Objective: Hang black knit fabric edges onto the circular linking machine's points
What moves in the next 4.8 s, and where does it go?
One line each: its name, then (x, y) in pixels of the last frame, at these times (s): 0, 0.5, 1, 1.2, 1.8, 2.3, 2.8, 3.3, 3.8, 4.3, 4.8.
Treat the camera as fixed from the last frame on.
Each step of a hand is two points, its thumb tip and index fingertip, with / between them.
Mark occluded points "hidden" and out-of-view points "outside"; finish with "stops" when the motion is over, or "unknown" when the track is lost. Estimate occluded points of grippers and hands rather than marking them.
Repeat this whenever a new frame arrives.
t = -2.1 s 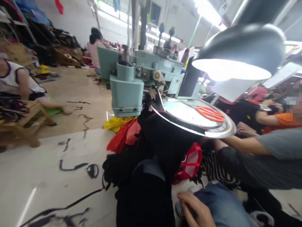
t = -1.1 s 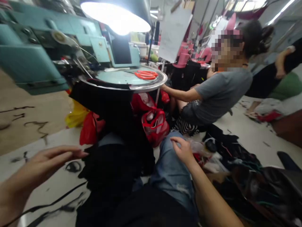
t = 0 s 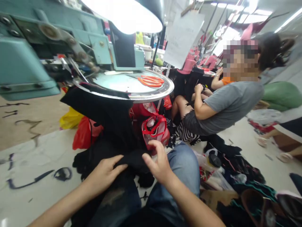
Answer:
black knit fabric: (125, 167) (164, 146) (135, 154) (140, 152) (137, 144) (139, 147) (140, 143) (135, 142) (130, 141) (131, 138) (132, 137)
left hand: (129, 164)/(131, 166) (162, 148)/(168, 135) (146, 122)/(148, 129) (130, 121)/(135, 128) (144, 116)/(143, 116) (146, 111)/(147, 109) (141, 104)/(141, 106) (131, 103)/(132, 106) (128, 101)/(132, 98) (125, 100)/(130, 98) (130, 100)/(134, 97)
right hand: (142, 159)/(145, 146) (190, 107)/(188, 106) (148, 131)/(155, 111) (157, 132)/(154, 131) (164, 111)/(158, 112) (153, 112)/(148, 108) (146, 96)/(143, 97) (137, 93)/(135, 96) (157, 108)/(157, 111) (159, 103)/(157, 102) (166, 107)/(165, 106)

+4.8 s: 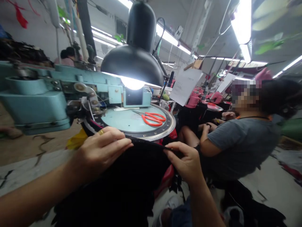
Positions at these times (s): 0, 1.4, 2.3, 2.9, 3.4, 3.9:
black knit fabric: (125, 180) (140, 170) (134, 165) (126, 174) (116, 184) hidden
left hand: (127, 144)/(131, 143) (163, 141)/(159, 142) (155, 196)/(148, 175) unknown
right hand: (165, 153)/(164, 151) (169, 135)/(168, 136) (223, 225)/(217, 221) unknown

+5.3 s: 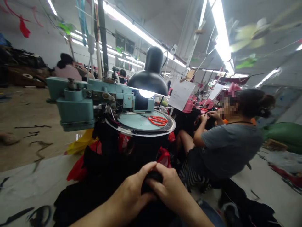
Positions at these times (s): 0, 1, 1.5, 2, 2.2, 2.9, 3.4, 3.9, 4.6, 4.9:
black knit fabric: (142, 186) (123, 167) (122, 165) (123, 164) (123, 164) (127, 162) (122, 158) (126, 160) (125, 154) (131, 155)
left hand: (146, 188)/(149, 165) (137, 148)/(138, 150) (137, 146)/(135, 148) (134, 141)/(135, 145) (133, 141)/(133, 143) (131, 139)/(130, 143) (129, 136)/(132, 136) (127, 140)/(132, 136) (121, 136)/(125, 133) (128, 139)/(133, 137)
right hand: (155, 186)/(153, 179) (142, 147)/(136, 145) (139, 144)/(135, 144) (142, 137)/(141, 138) (143, 136)/(142, 137) (143, 133)/(143, 134) (160, 161)/(161, 164) (158, 143)/(157, 141) (161, 154)/(164, 159) (155, 149)/(157, 154)

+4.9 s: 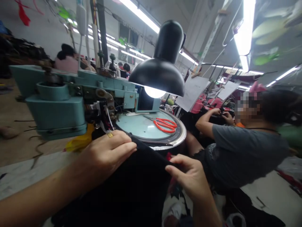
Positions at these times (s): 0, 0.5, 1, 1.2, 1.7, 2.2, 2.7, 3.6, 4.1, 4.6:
black knit fabric: (132, 183) (141, 185) (146, 184) (145, 185) (135, 183) (110, 191) (111, 186) (119, 188) (131, 184) (139, 183)
left hand: (129, 151)/(136, 149) (146, 151)/(147, 152) (141, 150)/(149, 150) (142, 152)/(150, 151) (132, 147)/(138, 146) (113, 141)/(119, 140) (113, 143)/(118, 140) (130, 151)/(135, 148) (134, 149)/(137, 149) (146, 152)/(149, 151)
right hand: (164, 165)/(166, 169) (170, 156)/(168, 160) (170, 155)/(166, 157) (169, 153)/(165, 154) (165, 167)/(161, 166) (137, 167)/(132, 160) (144, 166)/(137, 164) (156, 154)/(154, 155) (159, 162)/(160, 166) (167, 153)/(165, 151)

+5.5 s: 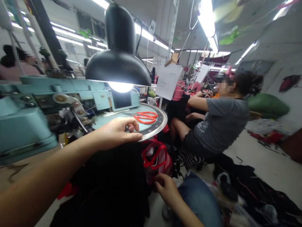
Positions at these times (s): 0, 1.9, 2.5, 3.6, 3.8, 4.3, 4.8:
black knit fabric: (113, 183) (117, 187) (123, 198) outside outside (108, 206) (101, 186)
left hand: (144, 136)/(137, 133) (90, 179)/(91, 177) (149, 179)/(151, 178) (130, 180)/(136, 179) (122, 170)/(120, 169) (125, 158)/(127, 160) (121, 150)/(125, 150)
right hand: (157, 182)/(153, 179) (147, 164)/(148, 161) (166, 190)/(164, 185) (163, 169)/(157, 170) (156, 162)/(145, 164) (138, 158)/(130, 155) (128, 140)/(127, 143)

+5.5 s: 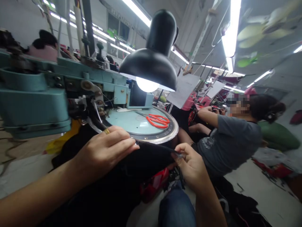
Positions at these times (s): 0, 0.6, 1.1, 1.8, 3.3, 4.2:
black knit fabric: (125, 177) (135, 178) (150, 175) (166, 168) (109, 212) (98, 213)
left hand: (133, 148)/(135, 146) (140, 147)/(145, 144) (152, 144)/(155, 145) (168, 143)/(168, 141) (104, 183)/(115, 181) (107, 166)/(115, 169)
right hand: (172, 156)/(174, 157) (171, 148)/(167, 147) (172, 142)/(169, 145) (175, 139)/(173, 142) (149, 196)/(141, 198) (126, 177)/(128, 176)

